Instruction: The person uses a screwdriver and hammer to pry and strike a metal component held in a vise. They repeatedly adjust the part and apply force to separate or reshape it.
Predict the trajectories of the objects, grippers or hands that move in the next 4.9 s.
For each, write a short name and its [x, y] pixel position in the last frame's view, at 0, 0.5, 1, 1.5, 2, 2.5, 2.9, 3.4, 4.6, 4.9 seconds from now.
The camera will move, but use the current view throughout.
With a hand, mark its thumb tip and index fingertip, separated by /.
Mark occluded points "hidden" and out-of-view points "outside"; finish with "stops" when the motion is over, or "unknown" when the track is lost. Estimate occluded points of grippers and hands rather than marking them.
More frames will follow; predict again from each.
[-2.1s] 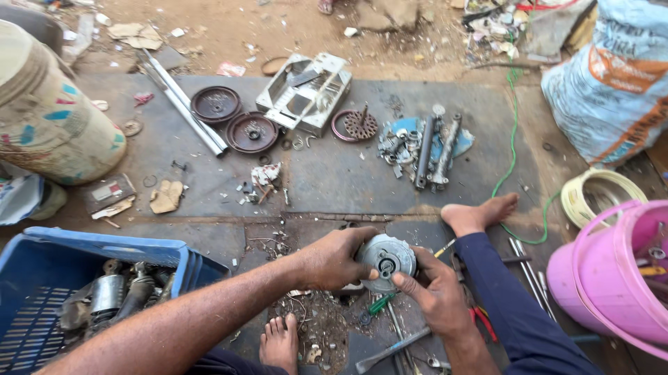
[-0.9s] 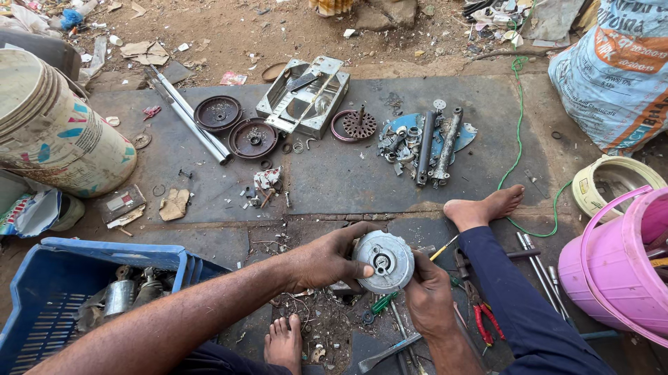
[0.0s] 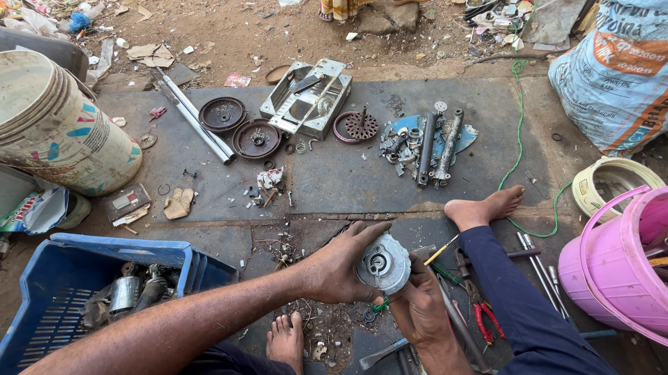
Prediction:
round metal ring housing: [383, 264] [387, 270] [385, 269] [381, 275] [383, 277] [378, 277] [328, 281] [328, 311] [344, 295] [365, 275]
small silver metal hub: [378, 262] [386, 270] [381, 271] [376, 281] [376, 280] [387, 275] [396, 271] [386, 295] [358, 336] [371, 320]
left hand: [379, 308]/[386, 221] [384, 301]/[394, 233] [386, 289]/[392, 239] [381, 262]/[392, 257] [382, 264]/[396, 255] [374, 259]/[387, 253] [351, 254]/[360, 253] [381, 272]/[397, 279] [354, 220]/[399, 236] [377, 270]/[385, 253]
right hand: [400, 276]/[398, 254] [392, 282]/[393, 260] [395, 280]/[397, 259] [391, 285]/[390, 270] [389, 289]/[391, 265] [397, 278]/[391, 257] [401, 289]/[419, 262] [383, 309]/[411, 279] [335, 333]/[345, 308] [349, 316]/[361, 299]

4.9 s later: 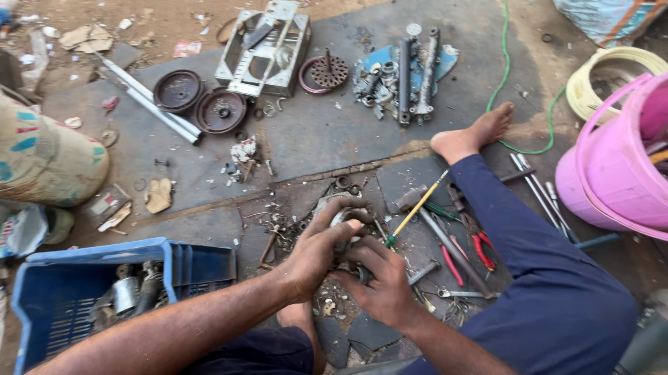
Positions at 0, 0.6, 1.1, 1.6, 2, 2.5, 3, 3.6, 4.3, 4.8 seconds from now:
round metal ring housing: [344, 231] [288, 192] [257, 193] [246, 193] [244, 193] [262, 190] [265, 191] [260, 198] [297, 205] [302, 209]
small silver metal hub: [362, 273] [414, 238] [402, 256] stops
green-handled screwdriver with yellow shaft: [411, 214] [411, 214] [411, 214] [411, 214] [362, 234] [376, 241] [394, 236] [403, 229] [413, 231] [432, 216]
left hand: [353, 225]/[362, 204] [300, 180]/[312, 160] [245, 173]/[280, 149] [226, 170]/[269, 147] [222, 169]/[268, 151] [231, 158]/[283, 150] [236, 162]/[287, 153] [236, 173]/[287, 158] [298, 199]/[310, 184] [297, 208]/[307, 191]
right hand: [336, 276]/[344, 257] [422, 240]/[415, 222] [460, 275]/[452, 266] [445, 260]/[443, 252] [418, 240]/[420, 226] [397, 223]/[401, 213] [404, 232]/[408, 226] [401, 236]/[406, 226] [411, 235]/[415, 228] [439, 225]/[446, 209]

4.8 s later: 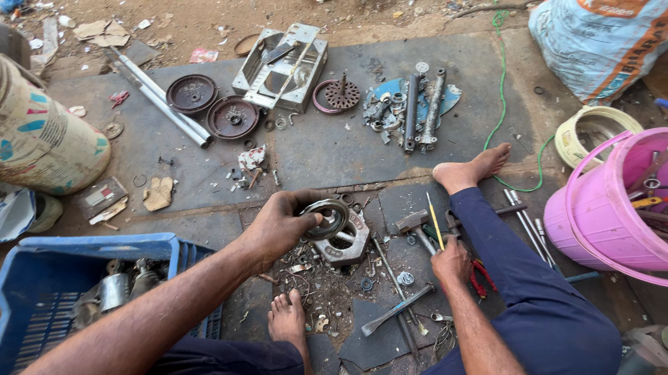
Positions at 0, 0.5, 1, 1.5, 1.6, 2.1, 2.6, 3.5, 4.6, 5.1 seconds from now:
round metal ring housing: [324, 219] [317, 215] [315, 218] [318, 220] [317, 220] [314, 221] [318, 202] [348, 205] [342, 192] [324, 200]
pincers with pinkish-red handles: [445, 272] [445, 272] [445, 272] [445, 272] [443, 270] [442, 261] [397, 230] [370, 251] [333, 244] [279, 218]
left hand: [320, 217]/[329, 202] [314, 206]/[319, 195] [312, 211]/[313, 200] [315, 211]/[318, 201] [314, 211]/[317, 201] [311, 214]/[313, 203] [308, 194]/[311, 183] [338, 212]/[346, 196] [343, 264]/[312, 257] [281, 233]/[268, 221]
right hand: [439, 250]/[445, 235] [453, 260]/[457, 242] [448, 249]/[451, 240] [446, 287]/[449, 287] [441, 281]/[448, 287] [442, 275]/[451, 283] [398, 270]/[397, 258] [364, 306]/[361, 308] [307, 275]/[302, 270] [320, 316]/[319, 283]

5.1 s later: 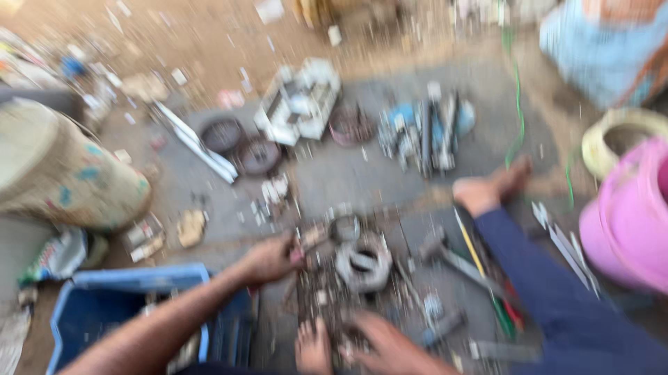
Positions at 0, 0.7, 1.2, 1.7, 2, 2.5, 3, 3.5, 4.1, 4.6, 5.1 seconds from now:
round metal ring housing: [345, 228] [355, 250] [360, 263] [355, 258] [359, 253] [362, 252] [364, 251] [361, 252] [367, 250] stops
pincers with pinkish-red handles: [301, 250] [320, 276] [333, 293] [332, 289] [333, 282] [337, 277] [337, 278] [335, 277] [338, 270] stops
metal-handled hammer: [469, 270] [469, 270] [469, 270] [469, 270] [469, 270] [468, 269] [462, 275] [393, 269] [415, 242] [442, 226] [439, 235]
left hand: [304, 263]/[292, 252] [488, 195]/[504, 179] [328, 319]/[317, 298] [331, 308]/[317, 289] [330, 298]/[318, 281] [329, 299]/[324, 273] [331, 297]/[326, 270] [330, 295]/[323, 269] [331, 293]/[324, 269] [330, 292]/[326, 269] [332, 287]/[324, 265]

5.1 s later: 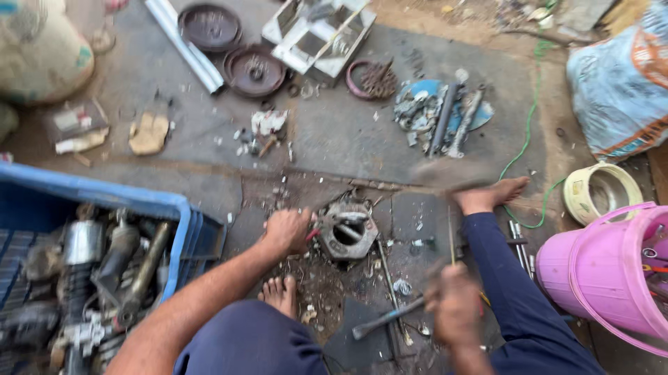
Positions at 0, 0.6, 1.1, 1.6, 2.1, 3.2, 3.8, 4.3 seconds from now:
metal-handled hammer: [455, 231] [443, 241] [386, 257] [375, 259] [383, 252] [389, 255] [382, 252] [400, 247]
left hand: [303, 244]/[301, 219] [307, 258]/[301, 234] [305, 250]/[296, 233] [316, 242]/[297, 225] [308, 250]/[297, 227] [304, 256]/[298, 228] [305, 258]/[296, 236] [308, 257]/[300, 234]
right hand: [451, 270]/[443, 276] [440, 271]/[424, 289] [393, 279]/[392, 289] [381, 278]/[383, 291] [388, 276]/[388, 288] [395, 276]/[386, 291] [390, 274]/[389, 290] [403, 269]/[403, 280]

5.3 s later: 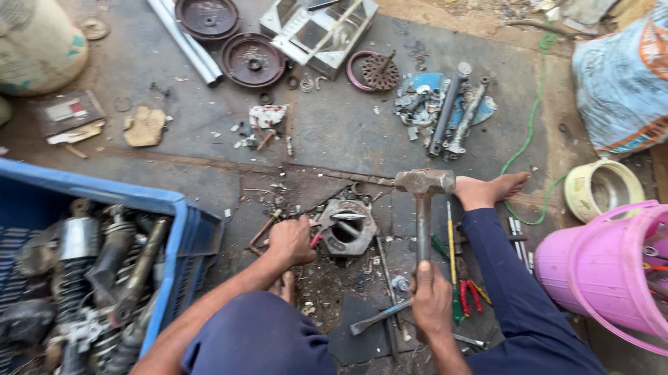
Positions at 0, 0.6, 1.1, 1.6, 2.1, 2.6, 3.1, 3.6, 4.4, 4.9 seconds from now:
round metal ring housing: [347, 217] [349, 218] [351, 214] [342, 206] [344, 211] [350, 220] [354, 214] [335, 217] [321, 231] [326, 232]
pincers with pinkish-red handles: [316, 232] [319, 227] [322, 222] [322, 218] [322, 223] [319, 228] [322, 223] [301, 238] [289, 257] [294, 253]
metal-handled hammer: [424, 231] [423, 239] [398, 252] [377, 252] [380, 254] [432, 239] [442, 234] [392, 272] [383, 277] [416, 229]
left hand: [308, 251]/[298, 230] [317, 237]/[297, 223] [317, 235]/[300, 224] [317, 232]/[302, 217] [320, 238]/[303, 221] [315, 244]/[299, 221] [320, 235]/[296, 230] [297, 260]/[287, 260] [295, 275]/[280, 278] [288, 265]/[280, 272]
right hand: [422, 267]/[412, 285] [422, 275]/[415, 288] [407, 283]/[401, 296] [388, 272]/[389, 280] [390, 273]/[395, 284] [423, 270]/[414, 274] [443, 271]/[424, 282] [396, 300]/[388, 318] [380, 305]/[384, 317] [411, 268]/[398, 273]

